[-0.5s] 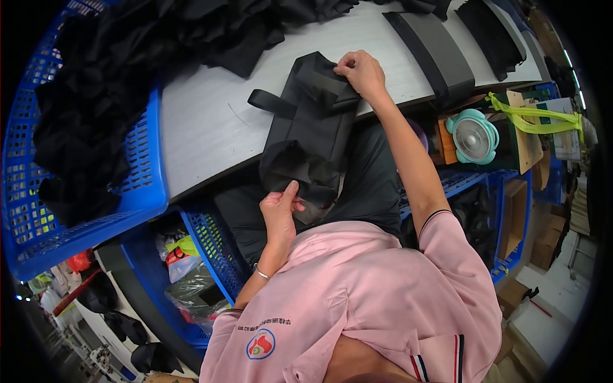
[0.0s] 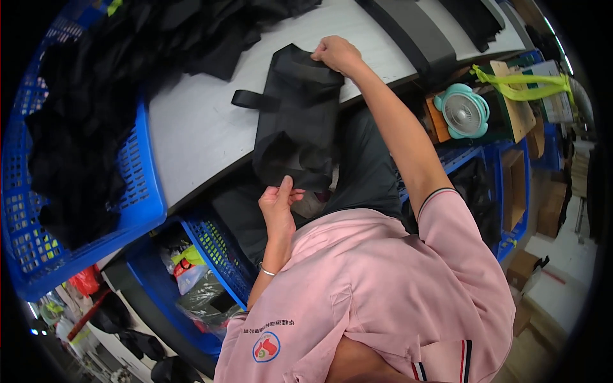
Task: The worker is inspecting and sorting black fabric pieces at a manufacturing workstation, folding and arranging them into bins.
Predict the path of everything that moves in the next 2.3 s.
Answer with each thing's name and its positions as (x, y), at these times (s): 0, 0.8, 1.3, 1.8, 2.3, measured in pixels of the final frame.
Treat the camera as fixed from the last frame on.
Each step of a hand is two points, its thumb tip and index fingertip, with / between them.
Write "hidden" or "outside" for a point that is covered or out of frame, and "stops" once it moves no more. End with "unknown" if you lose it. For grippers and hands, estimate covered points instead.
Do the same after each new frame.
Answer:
black fabric bag with strap: (297, 119) (355, 182) (424, 211) hidden hidden
left hand: (288, 177)/(290, 185) (294, 195)/(298, 183) unknown
right hand: (311, 56)/(319, 57) (401, 180)/(396, 168) (451, 212)/(449, 212) (394, 82)/(394, 70) (318, 6)/outside

